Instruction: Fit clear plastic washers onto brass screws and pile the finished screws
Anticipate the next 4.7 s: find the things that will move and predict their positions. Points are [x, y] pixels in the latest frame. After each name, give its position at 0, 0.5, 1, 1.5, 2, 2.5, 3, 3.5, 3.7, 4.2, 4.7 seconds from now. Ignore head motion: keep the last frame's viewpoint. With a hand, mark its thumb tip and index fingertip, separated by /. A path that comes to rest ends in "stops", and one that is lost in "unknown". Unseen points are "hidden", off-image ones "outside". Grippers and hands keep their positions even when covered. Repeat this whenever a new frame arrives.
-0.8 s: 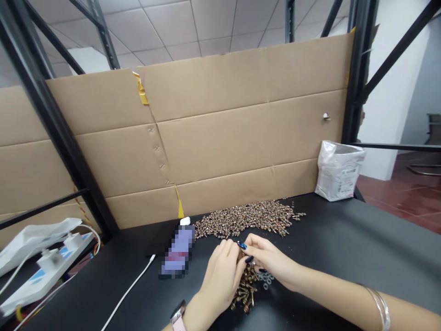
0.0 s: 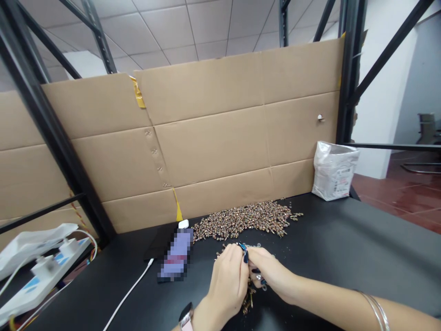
brass screw: hidden hidden hidden hidden hidden [241, 228] [234, 244] hidden hidden hidden hidden
left hand: [243, 259]/[247, 266] [238, 254]/[241, 264] [239, 253]/[246, 263] [227, 256]/[225, 265] [226, 262]/[225, 262] [228, 252]/[229, 256] [232, 254]/[235, 263] [232, 255]/[237, 265] [231, 255]/[236, 267] [221, 242]/[224, 259] [224, 256]/[224, 255]
right hand: [240, 249]/[249, 264] [240, 249]/[248, 260] [243, 251]/[248, 261] [257, 235]/[251, 232] [248, 221]/[245, 221] [246, 229]/[243, 229] [235, 243]/[238, 264] [234, 252]/[243, 265] [235, 252]/[242, 261] [245, 249]/[244, 253] [245, 227]/[241, 226]

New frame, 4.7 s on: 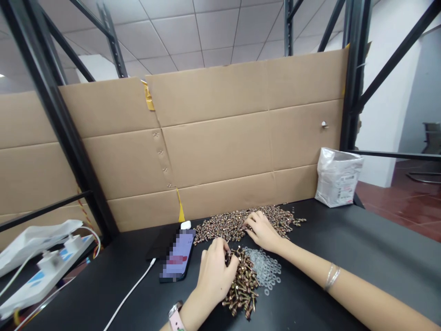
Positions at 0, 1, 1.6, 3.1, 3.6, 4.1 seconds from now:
left hand: [229, 256]/[230, 255] [243, 260]/[247, 264] [240, 254]/[247, 266] unknown
right hand: [249, 229]/[245, 227] [241, 247]/[249, 267] [247, 257]/[245, 265] [254, 236]/[252, 237] [254, 235]/[252, 238] [257, 238]/[255, 236]

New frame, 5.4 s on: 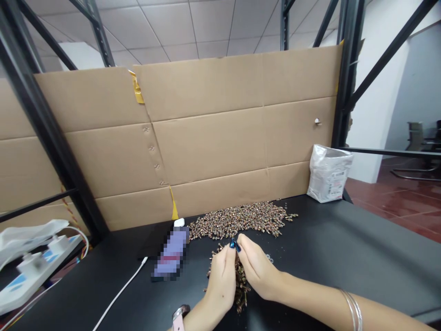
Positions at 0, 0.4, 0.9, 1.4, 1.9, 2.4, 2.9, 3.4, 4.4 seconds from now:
left hand: [234, 248]/[241, 254] [234, 258]/[238, 256] [232, 251]/[234, 264] [232, 251]/[235, 264] [235, 252]/[237, 262] [234, 254]/[238, 249] [233, 244]/[237, 258] [231, 255]/[223, 274] [234, 250]/[228, 269]
right hand: [239, 252]/[234, 256] [242, 258]/[235, 247] [235, 246]/[244, 267] [235, 251]/[243, 265] [234, 251]/[246, 258] [237, 243]/[239, 258] [240, 254]/[236, 260] [237, 266]/[236, 270] [236, 262]/[237, 265]

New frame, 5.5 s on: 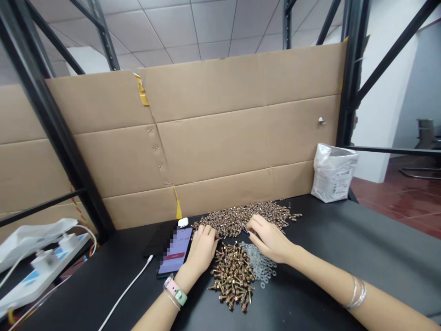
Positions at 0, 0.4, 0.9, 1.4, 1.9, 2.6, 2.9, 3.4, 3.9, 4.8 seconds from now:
brass screw: hidden hidden hidden hidden hidden hidden hidden [240, 225] [236, 241] hidden
left hand: [216, 239]/[219, 239] [242, 255]/[245, 254] [244, 263]/[247, 263] [241, 257]/[244, 261] [232, 245]/[236, 260] [230, 253]/[233, 253] [231, 251]/[233, 250] [232, 250]/[233, 251] [240, 256]/[244, 256] [233, 249]/[239, 257]
right hand: [250, 233]/[249, 236] [244, 237]/[247, 253] [244, 242]/[248, 260] [242, 249]/[246, 261] [246, 247]/[246, 257] [251, 227]/[248, 225] [249, 227]/[246, 227] [244, 229]/[242, 226] [238, 243]/[242, 253] [243, 242]/[244, 253]

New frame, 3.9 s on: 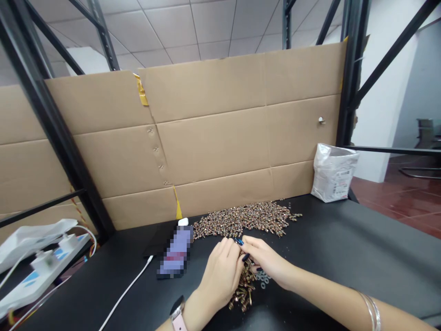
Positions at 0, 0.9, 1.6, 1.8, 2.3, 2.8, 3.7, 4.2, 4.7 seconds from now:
brass screw: hidden hidden hidden hidden [238, 220] [232, 243] [237, 246] hidden hidden
left hand: [241, 256]/[244, 256] [233, 249]/[240, 258] [229, 257]/[232, 254] [229, 257]/[231, 253] [230, 254]/[231, 250] [241, 257]/[235, 260] [240, 257]/[241, 263] [235, 252]/[239, 262] [222, 243]/[223, 259]
right hand: [238, 243]/[243, 253] [244, 242]/[245, 253] [254, 230]/[248, 230] [247, 234]/[240, 235] [247, 231]/[239, 225] [237, 245]/[246, 252] [239, 247]/[247, 258] [237, 249]/[245, 262] [246, 245]/[246, 253]

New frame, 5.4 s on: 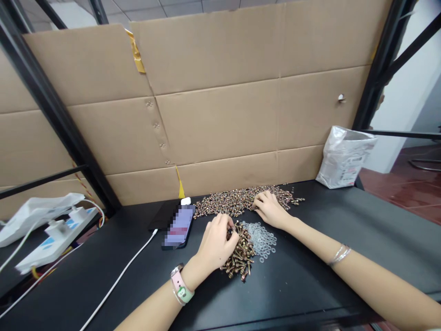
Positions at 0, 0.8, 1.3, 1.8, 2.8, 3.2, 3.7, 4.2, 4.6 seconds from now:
brass screw: hidden hidden hidden hidden [258, 216] [252, 212] [241, 225] stops
left hand: [232, 233]/[234, 230] [234, 225]/[237, 234] [238, 229]/[240, 240] [240, 228]/[248, 228] [228, 234]/[231, 231] [230, 228]/[233, 225] [243, 233]/[239, 236] [245, 235]/[240, 244] [242, 232]/[243, 246]
right hand: [257, 209]/[254, 209] [246, 223]/[244, 220] [238, 222]/[248, 238] [247, 230]/[245, 240] [268, 221]/[259, 218] [262, 215]/[252, 214] [245, 229]/[249, 228] [244, 222]/[250, 238] [246, 225]/[250, 239]

